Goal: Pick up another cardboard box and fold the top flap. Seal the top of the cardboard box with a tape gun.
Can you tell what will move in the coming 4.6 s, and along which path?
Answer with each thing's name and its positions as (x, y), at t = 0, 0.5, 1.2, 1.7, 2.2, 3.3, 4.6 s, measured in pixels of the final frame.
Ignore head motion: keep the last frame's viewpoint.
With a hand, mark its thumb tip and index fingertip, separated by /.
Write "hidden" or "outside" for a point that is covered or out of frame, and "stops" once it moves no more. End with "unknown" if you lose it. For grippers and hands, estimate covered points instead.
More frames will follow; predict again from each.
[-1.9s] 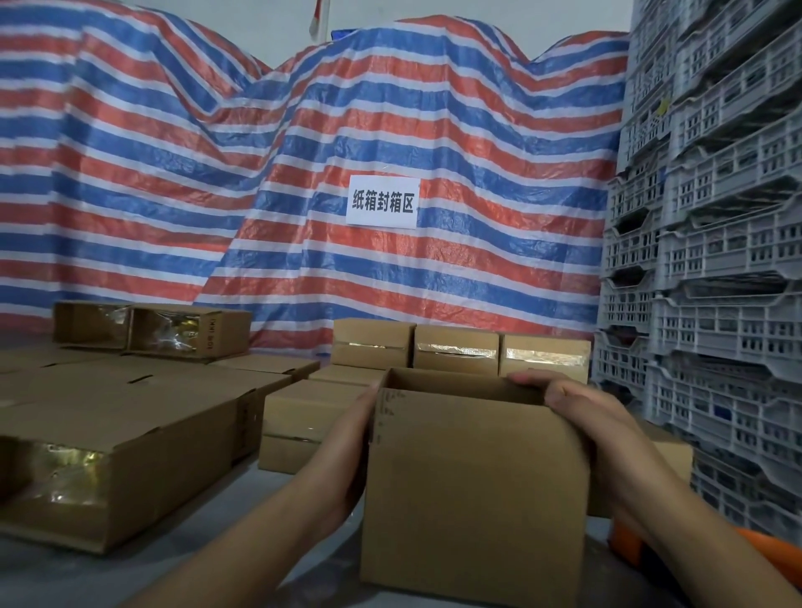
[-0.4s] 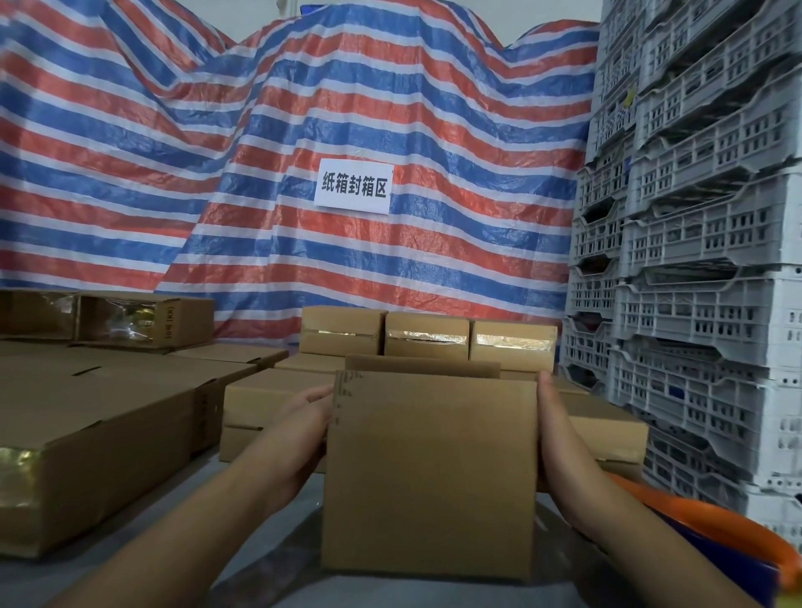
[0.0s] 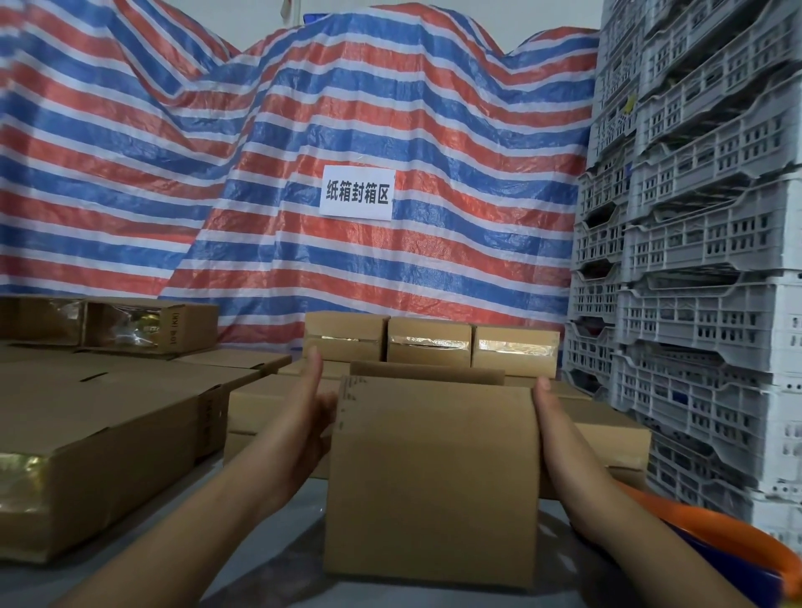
brown cardboard box: (434, 476) (433, 479) (432, 484) (431, 490) (432, 493) (426, 509) (435, 503)
blue and orange tape gun: (717, 549) (717, 549) (717, 549) (717, 549) (717, 549) (717, 549) (626, 453)
left hand: (326, 353)/(382, 408) (365, 386)/(364, 392) (366, 407)/(363, 391) (363, 403)/(345, 344) (364, 405)/(368, 391) (508, 465)/(463, 403) (501, 436)/(465, 402)
right hand: (544, 368)/(474, 400) (524, 378)/(469, 402) (495, 412)/(473, 412) (496, 410)/(504, 384) (494, 404)/(473, 393) (512, 392)/(505, 393) (613, 376)/(656, 468)

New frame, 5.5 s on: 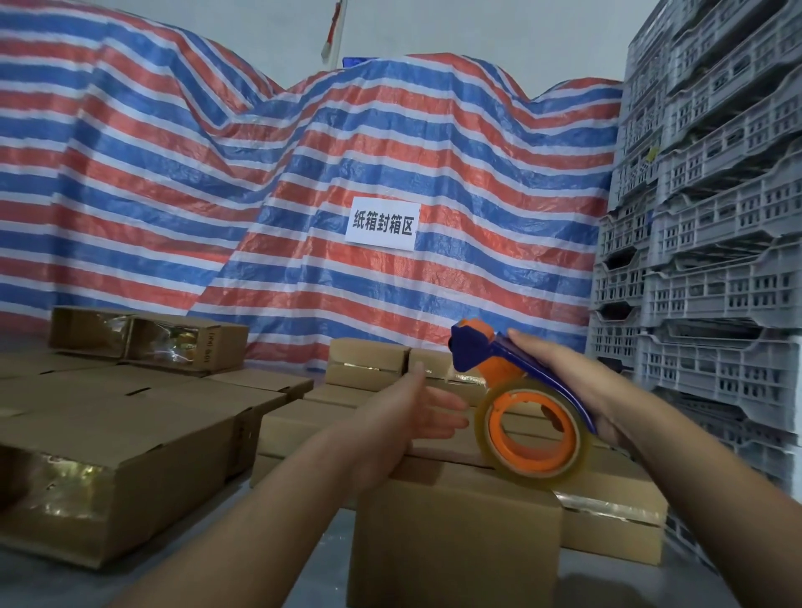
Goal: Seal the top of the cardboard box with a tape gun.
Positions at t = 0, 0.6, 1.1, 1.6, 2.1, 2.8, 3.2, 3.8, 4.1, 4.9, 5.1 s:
brown cardboard box: (457, 533) (458, 536) (458, 538) (463, 541) (468, 527) (468, 529) (469, 529) (470, 536) (474, 539) stops
blue and orange tape gun: (524, 401) (506, 406) (503, 407) (513, 413) (484, 417) (477, 422) (477, 424) (474, 425) (481, 424) (580, 448) (582, 449)
left hand: (422, 365)/(468, 409) (417, 365)/(445, 390) (417, 392)/(428, 396) (385, 396)/(388, 396) (348, 430)/(350, 441) (367, 466)/(364, 481) (339, 434)/(350, 455) (390, 434)/(388, 466) (392, 436)/(392, 462) (399, 420)/(388, 462) (440, 406)/(417, 421)
right hand: (503, 334)/(492, 377) (478, 333)/(474, 376) (468, 335)/(471, 375) (473, 346)/(480, 385) (423, 357)/(449, 391) (409, 367)/(438, 391) (409, 367)/(435, 391) (408, 368)/(432, 394) (415, 366)/(455, 395) (494, 392)/(533, 416) (496, 392)/(533, 417)

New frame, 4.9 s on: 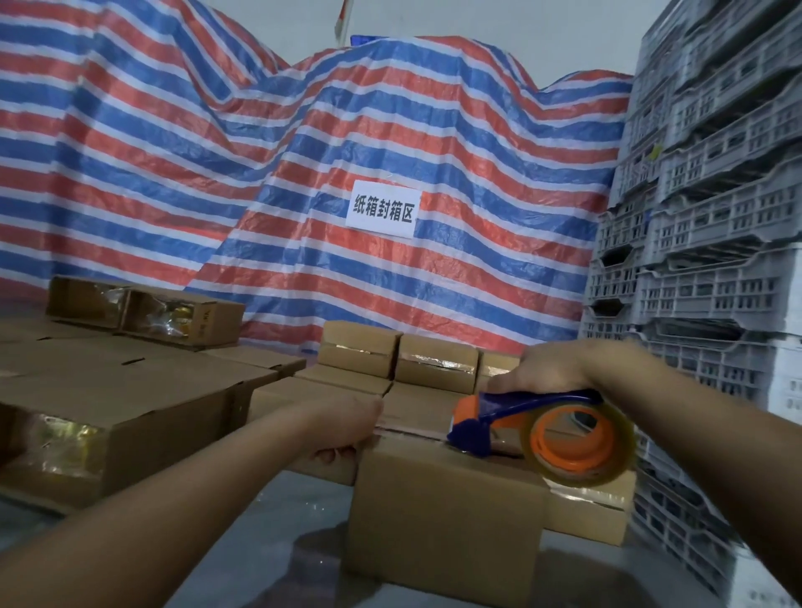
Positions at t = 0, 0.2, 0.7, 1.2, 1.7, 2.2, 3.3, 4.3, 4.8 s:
brown cardboard box: (447, 516) (447, 517) (442, 518) (438, 517) (424, 513) (425, 514) (429, 518) (407, 504) (411, 503)
blue and orange tape gun: (551, 432) (554, 434) (585, 440) (635, 486) (614, 501) (649, 525) (628, 591) stops
left hand: (382, 400)/(370, 438) (422, 388)/(400, 401) (432, 425)/(420, 430) (463, 414)/(460, 408) (484, 437)/(476, 442) (510, 447)/(486, 438) (508, 454)/(486, 444) (353, 383)/(348, 376) (368, 466)/(361, 445)
right hand: (475, 377)/(511, 401) (477, 378)/(510, 403) (516, 376)/(550, 409) (558, 406)/(594, 451) (561, 421)/(558, 465) (548, 458)/(602, 483) (559, 385)/(528, 410) (472, 460)/(499, 436) (438, 507)/(477, 454)

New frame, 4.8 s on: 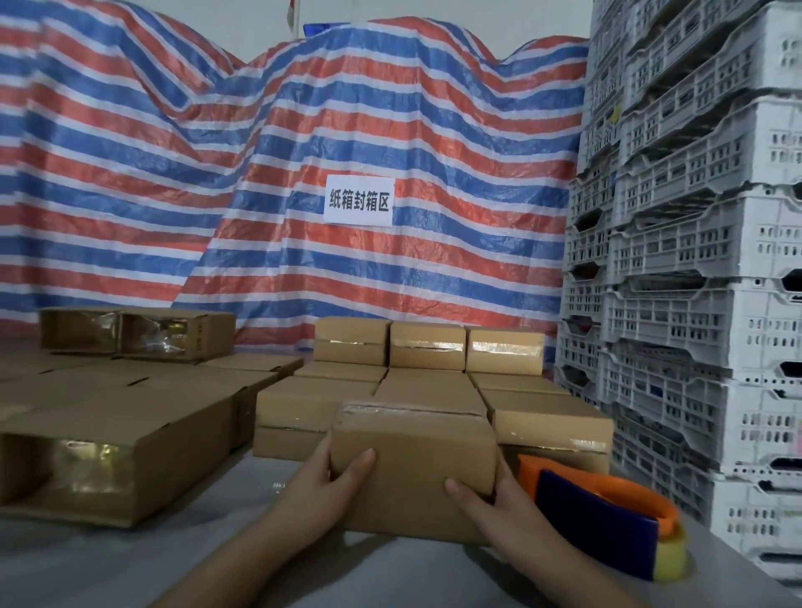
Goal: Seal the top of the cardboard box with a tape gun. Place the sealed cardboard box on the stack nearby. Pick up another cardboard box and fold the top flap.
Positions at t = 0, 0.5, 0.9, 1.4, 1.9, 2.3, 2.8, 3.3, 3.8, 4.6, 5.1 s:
brown cardboard box: (414, 471) (394, 321) (356, 313) (348, 340) (343, 346) (337, 340) stops
brown cardboard box: (175, 335) (175, 335) (175, 335) (175, 335) (175, 335) (175, 335) (175, 335) (175, 335) (182, 337) (189, 331) (198, 305)
left hand: (371, 444)/(363, 428) (342, 291)/(336, 290) (317, 290)/(316, 303) (323, 316)/(324, 320) (308, 309)/(305, 322) (283, 293)/(285, 302) (219, 306)/(223, 358) (170, 341)/(175, 351) (138, 337)/(149, 316) (148, 332)/(142, 313) (155, 267)/(154, 268)
right hand: (437, 472)/(469, 422) (441, 307)/(445, 318) (384, 304)/(388, 312) (373, 318)/(384, 332) (380, 314)/(384, 354) (406, 306)/(399, 325) (298, 349)/(302, 376) (216, 342)/(222, 353) (171, 314)/(195, 309) (199, 306)/(198, 316) (227, 266)/(219, 279)

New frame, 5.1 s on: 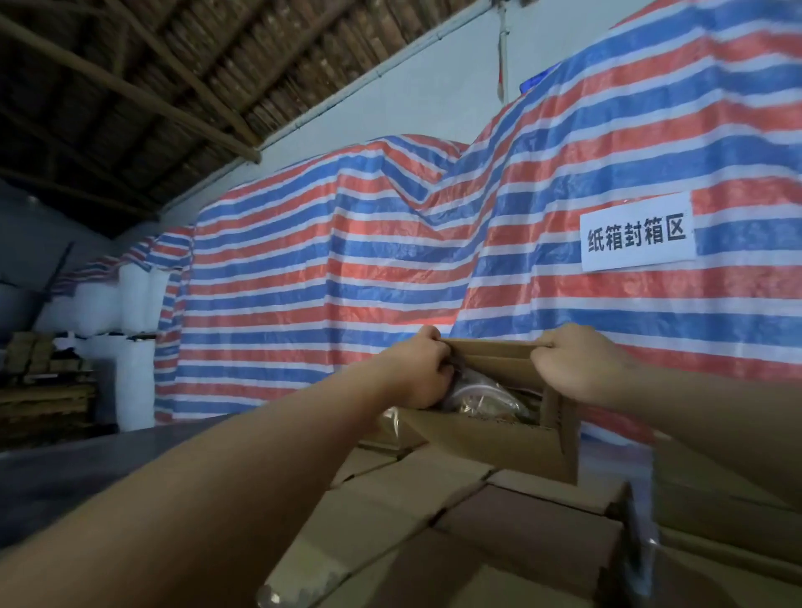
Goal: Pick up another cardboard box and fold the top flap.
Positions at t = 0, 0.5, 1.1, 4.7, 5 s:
brown cardboard box: (491, 404) (744, 398) hidden hidden hidden
left hand: (452, 363)/(447, 362) (659, 219)/(774, 225) unknown
right hand: (542, 354)/(532, 375) outside unknown

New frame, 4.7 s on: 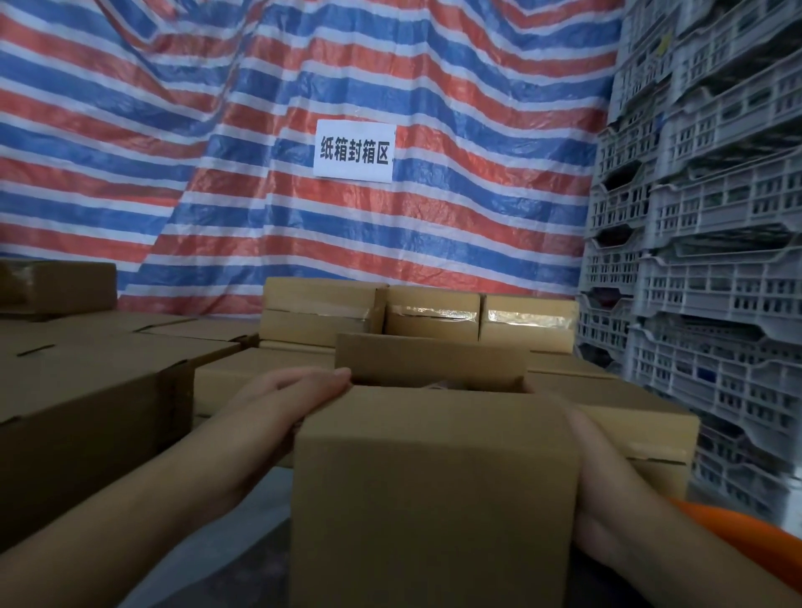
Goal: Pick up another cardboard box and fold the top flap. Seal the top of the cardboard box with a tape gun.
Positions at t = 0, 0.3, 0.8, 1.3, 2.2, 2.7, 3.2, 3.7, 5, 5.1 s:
blue and orange tape gun: (746, 537) (746, 537) (746, 537) (746, 537) (746, 537) (676, 554) (600, 305) (479, 328) (466, 329) (464, 331)
brown cardboard box: (435, 489) (433, 492) (434, 499) (431, 500) (433, 513) (434, 514) (429, 507) (433, 494) (433, 504) (437, 504)
left hand: (351, 382)/(376, 399) (350, 388)/(369, 401) (343, 388)/(349, 328) (354, 375)/(369, 366) (536, 497)/(492, 379) (542, 495)/(480, 389) (415, 284)/(439, 353) (324, 286)/(395, 325) (370, 318)/(377, 315) (362, 330)/(366, 324)
right hand: (521, 374)/(485, 417) (496, 387)/(477, 396) (504, 403)/(485, 360) (492, 405)/(479, 392) (572, 396)/(606, 442) (642, 538)/(706, 573) (616, 228)/(573, 290) (457, 251)/(449, 292) (442, 250)/(438, 282) (439, 249)/(436, 285)

